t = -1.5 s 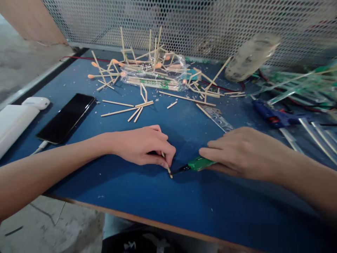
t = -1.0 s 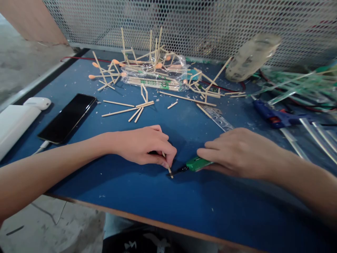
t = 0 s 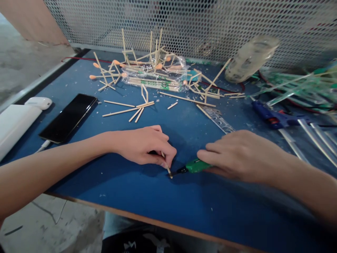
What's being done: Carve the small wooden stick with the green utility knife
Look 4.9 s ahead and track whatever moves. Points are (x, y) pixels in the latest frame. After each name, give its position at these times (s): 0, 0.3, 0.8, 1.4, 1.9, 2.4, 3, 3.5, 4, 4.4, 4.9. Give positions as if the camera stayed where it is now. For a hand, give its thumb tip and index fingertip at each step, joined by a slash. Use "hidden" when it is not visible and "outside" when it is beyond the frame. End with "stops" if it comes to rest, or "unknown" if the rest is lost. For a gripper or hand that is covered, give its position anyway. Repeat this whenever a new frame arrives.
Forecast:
green utility knife: (196, 166) (202, 160) (199, 162) (200, 160) (199, 160) (199, 161) (198, 163) (194, 167) (197, 164) (196, 165) (198, 161)
right hand: (197, 161)/(205, 161) (201, 157)/(211, 155) (197, 161)/(207, 158) (198, 156)/(205, 155) (197, 157)/(203, 156) (198, 156)/(204, 156) (197, 161)/(204, 160) (197, 160)/(207, 162) (197, 161)/(206, 160) stops

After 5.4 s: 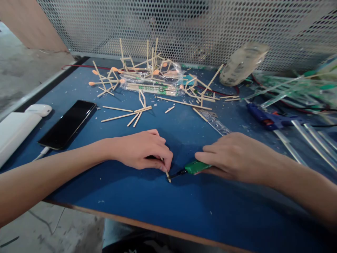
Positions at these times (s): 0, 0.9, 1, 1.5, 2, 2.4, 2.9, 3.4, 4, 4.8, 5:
green utility knife: (195, 167) (198, 165) (195, 171) (196, 167) (197, 168) (193, 170) (197, 169) (193, 172) (193, 172) (188, 174) (195, 169)

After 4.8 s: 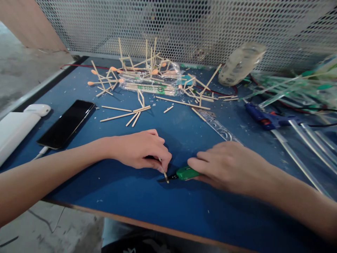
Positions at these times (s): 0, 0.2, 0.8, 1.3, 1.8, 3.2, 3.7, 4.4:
green utility knife: (186, 173) (193, 167) (191, 172) (197, 167) (194, 170) (193, 168) (189, 172) (193, 169)

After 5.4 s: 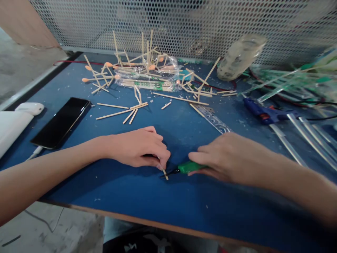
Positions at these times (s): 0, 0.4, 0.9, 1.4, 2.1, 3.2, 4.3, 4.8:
green utility knife: (189, 167) (192, 167) (203, 159) (198, 144) (306, 247) (239, 180) (195, 138) (193, 138)
small wooden stick: (163, 169) (164, 169) (162, 167) (162, 159) (85, 194) (169, 141) (168, 138) (167, 138)
left hand: (164, 166)/(157, 173) (163, 166)/(157, 172) (163, 166)/(157, 170) (164, 163)/(157, 163) (79, 206)/(95, 190) (169, 152)/(163, 143) (176, 147)/(171, 140) (175, 148)/(164, 140)
right hand: (189, 165)/(198, 164) (189, 169)/(199, 167) (196, 164)/(205, 160) (193, 154)/(204, 150) (302, 236)/(286, 227) (229, 186)/(221, 176) (189, 143)/(196, 140) (188, 141)/(196, 141)

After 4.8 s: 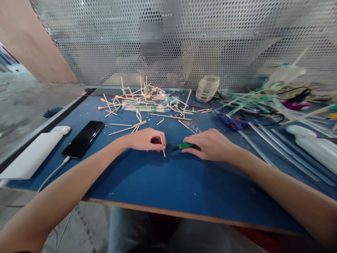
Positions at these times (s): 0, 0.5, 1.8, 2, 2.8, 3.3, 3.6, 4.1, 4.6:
green utility knife: (185, 146) (185, 146) (182, 148) (178, 150) (177, 150) (180, 150) (181, 150) (185, 148) (188, 147)

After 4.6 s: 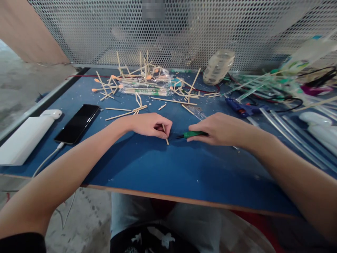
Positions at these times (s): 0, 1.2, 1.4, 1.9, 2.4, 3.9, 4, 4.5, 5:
green utility knife: (191, 134) (183, 137) (188, 134) (186, 136) (184, 135) (188, 135) (187, 135) (187, 138) (195, 132)
small wooden stick: (165, 134) (164, 135) (165, 135) (165, 135) (166, 135) (167, 137) (167, 137) (166, 143) (165, 140)
left hand: (166, 141)/(162, 139) (167, 141)/(161, 139) (167, 141)/(161, 139) (166, 141)/(161, 139) (170, 141)/(162, 139) (171, 141)/(165, 141) (171, 140)/(165, 141) (169, 146)/(164, 146) (168, 145)/(164, 146)
right hand: (182, 139)/(192, 140) (181, 138)/(190, 138) (180, 138)/(189, 137) (179, 138)/(188, 137) (179, 138)/(187, 136) (177, 134)/(193, 137) (178, 133)/(192, 137) (177, 140)/(192, 142) (186, 133)/(198, 138)

